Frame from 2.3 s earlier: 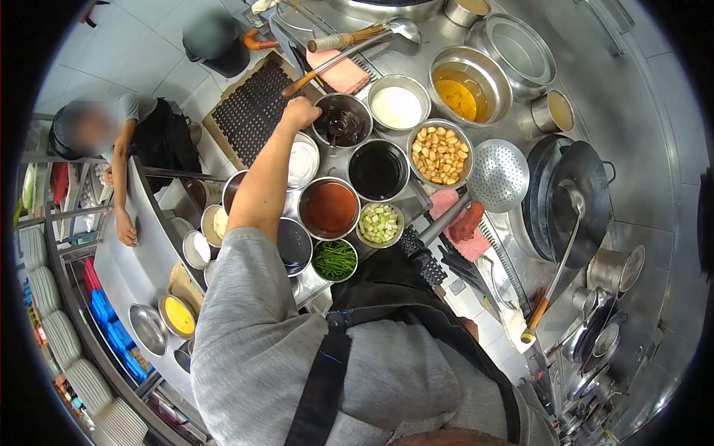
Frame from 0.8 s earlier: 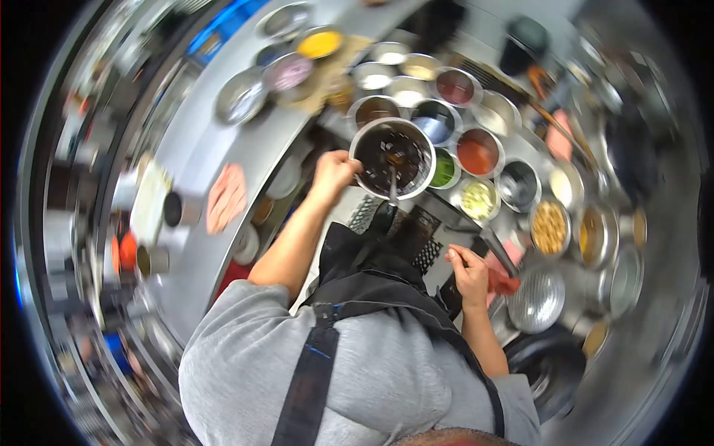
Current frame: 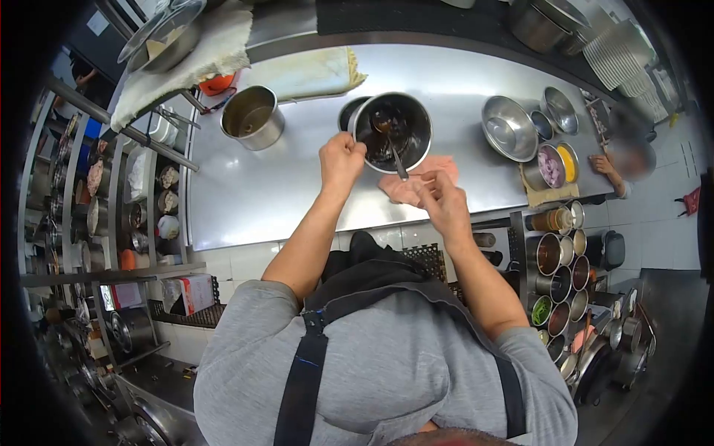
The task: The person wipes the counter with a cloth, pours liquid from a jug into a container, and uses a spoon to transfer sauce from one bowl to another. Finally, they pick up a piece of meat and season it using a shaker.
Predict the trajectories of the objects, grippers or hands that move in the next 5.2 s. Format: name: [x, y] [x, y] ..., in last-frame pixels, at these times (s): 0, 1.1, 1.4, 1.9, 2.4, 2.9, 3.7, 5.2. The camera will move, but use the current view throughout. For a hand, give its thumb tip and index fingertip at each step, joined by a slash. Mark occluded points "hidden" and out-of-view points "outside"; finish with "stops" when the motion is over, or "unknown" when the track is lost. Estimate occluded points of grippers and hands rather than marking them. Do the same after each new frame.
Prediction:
steel pot of dark sauce: [392, 133] [373, 92] [371, 94] [380, 93] [372, 83] stops
metal spoon: [395, 154] [380, 96] [394, 94] [401, 86] [398, 91] [395, 95] hidden hidden
left hand: [359, 147]/[352, 154] [343, 96]/[339, 101] [340, 93]/[338, 97] [347, 88]/[344, 89] [340, 75]/[336, 74] [337, 83]/[334, 77] [344, 81]/[344, 75] [341, 87]/[341, 81]
right hand: [415, 188]/[423, 181] [396, 109]/[394, 105] [417, 104]/[410, 97] [419, 100]/[413, 90] [406, 99]/[397, 90] [411, 115]/[407, 105] [403, 99]/[399, 92] [403, 107]/[400, 99]

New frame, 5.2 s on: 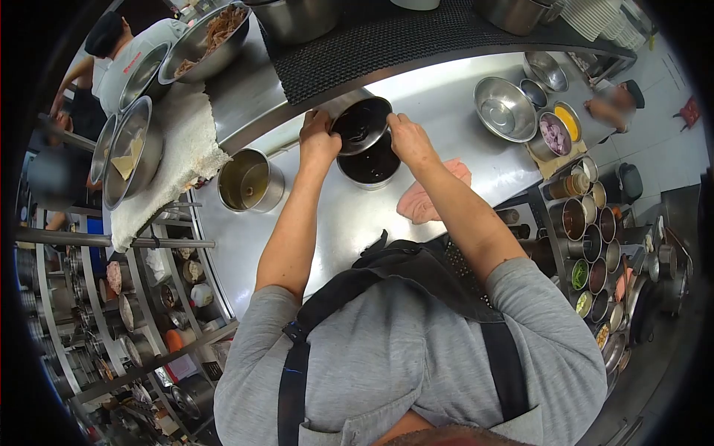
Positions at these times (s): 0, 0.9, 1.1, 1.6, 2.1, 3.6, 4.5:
metal spoon: hidden [366, 146] [384, 144] [383, 148] [372, 141] hidden [378, 137]
right hand: [398, 131]/[392, 123] [388, 143]/[382, 138] [410, 153]/[405, 149] [406, 156]/[401, 151] [386, 138]/[384, 136] [371, 124]/[367, 118] [399, 136]/[391, 128]

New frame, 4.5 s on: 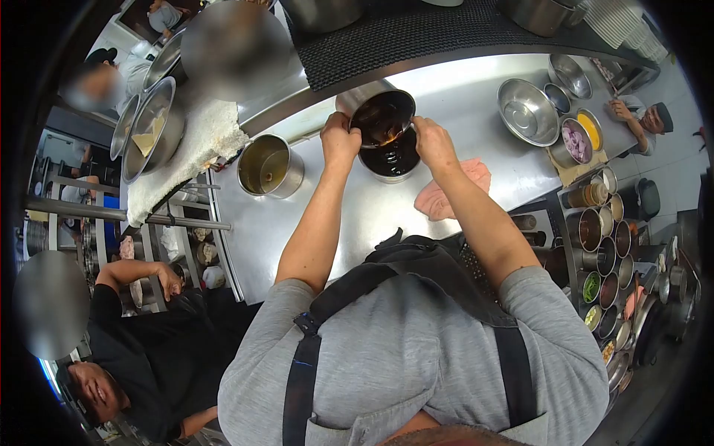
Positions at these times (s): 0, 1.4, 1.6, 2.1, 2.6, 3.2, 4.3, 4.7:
metal spoon: [399, 130] [403, 134] [400, 137] [416, 127] [418, 137] [391, 125] [397, 110] [387, 114]
right hand: [420, 131]/[412, 122] [421, 137]/[412, 127] [412, 139]/[408, 132] [434, 140]/[427, 130] [445, 156]/[436, 147] [409, 120]/[404, 117] [418, 115]/[409, 104] [411, 118]/[402, 109]

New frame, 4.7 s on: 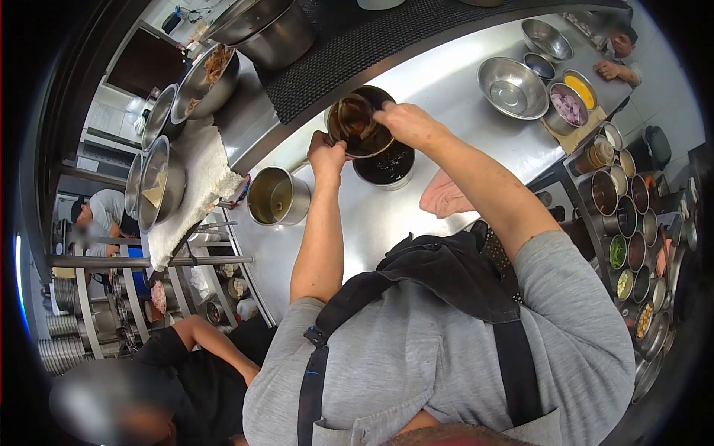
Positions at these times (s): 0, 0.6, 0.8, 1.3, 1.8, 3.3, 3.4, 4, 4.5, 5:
metal spoon: [368, 125] [363, 124] [370, 134] hidden hidden [376, 143] [382, 147] [379, 142] [401, 153] [402, 149]
left hand: [343, 143]/[335, 141] [339, 135]/[330, 133] [337, 138]/[325, 135] [336, 129]/[328, 120] [346, 124]/[343, 116] [340, 153]/[334, 149] stops
right hand: [391, 124]/[381, 117] [386, 124]/[378, 121] [392, 137]/[383, 134] [394, 118]/[385, 113] [397, 129]/[387, 125] [400, 154]/[385, 142] [411, 154]/[394, 143] [397, 148]/[382, 135] [438, 161]/[421, 152] [434, 160]/[420, 149]

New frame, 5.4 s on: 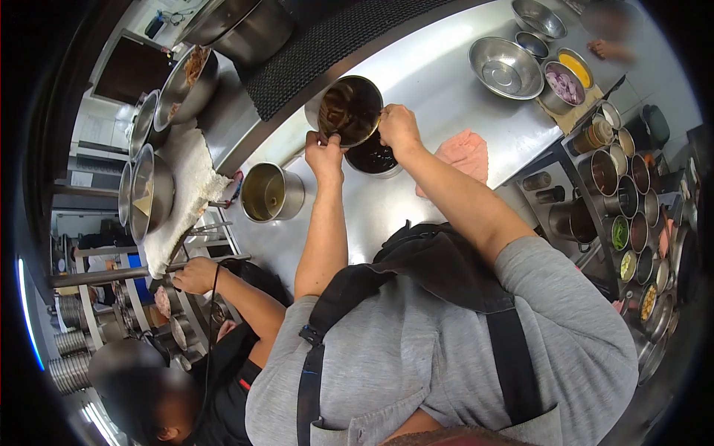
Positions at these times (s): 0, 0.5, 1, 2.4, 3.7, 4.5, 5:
metal spoon: [370, 119] [346, 123] [364, 105] [372, 123] [378, 127] [375, 113] [369, 122]
right hand: [383, 114]/[381, 116] [373, 124]/[363, 123] [391, 110]/[383, 103] [403, 128]/[387, 120] [396, 126]/[383, 118] [400, 118]/[389, 110] [399, 127]/[386, 119]

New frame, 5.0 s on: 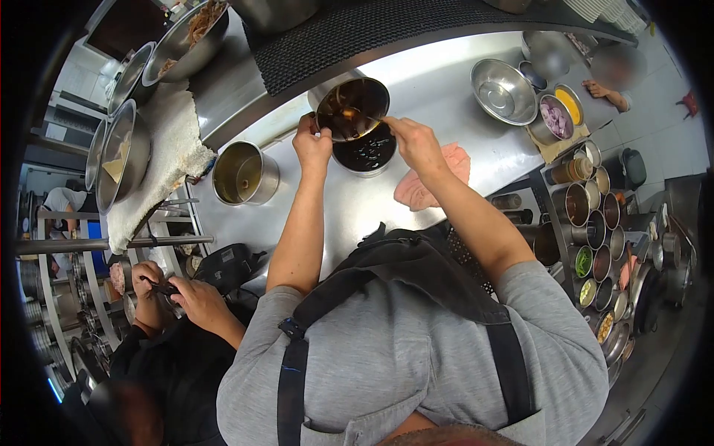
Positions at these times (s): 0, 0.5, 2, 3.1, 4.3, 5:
steel pot of dark sauce: [349, 106] [349, 104] [346, 102] [314, 109] [240, 172] [240, 172]
metal spoon: [367, 118] [379, 136] [383, 119] [384, 140] [386, 135] [380, 133]
left hand: [324, 127]/[318, 118] [324, 127]/[318, 119] [320, 123]/[313, 121] [296, 131]/[292, 128] [236, 192]/[239, 193] [399, 198]/[404, 190]
right hand: [397, 129]/[386, 119] [416, 149]/[404, 139] [420, 129]/[408, 119] [410, 140]/[400, 134] [408, 132]/[404, 128] [398, 122]/[398, 120]

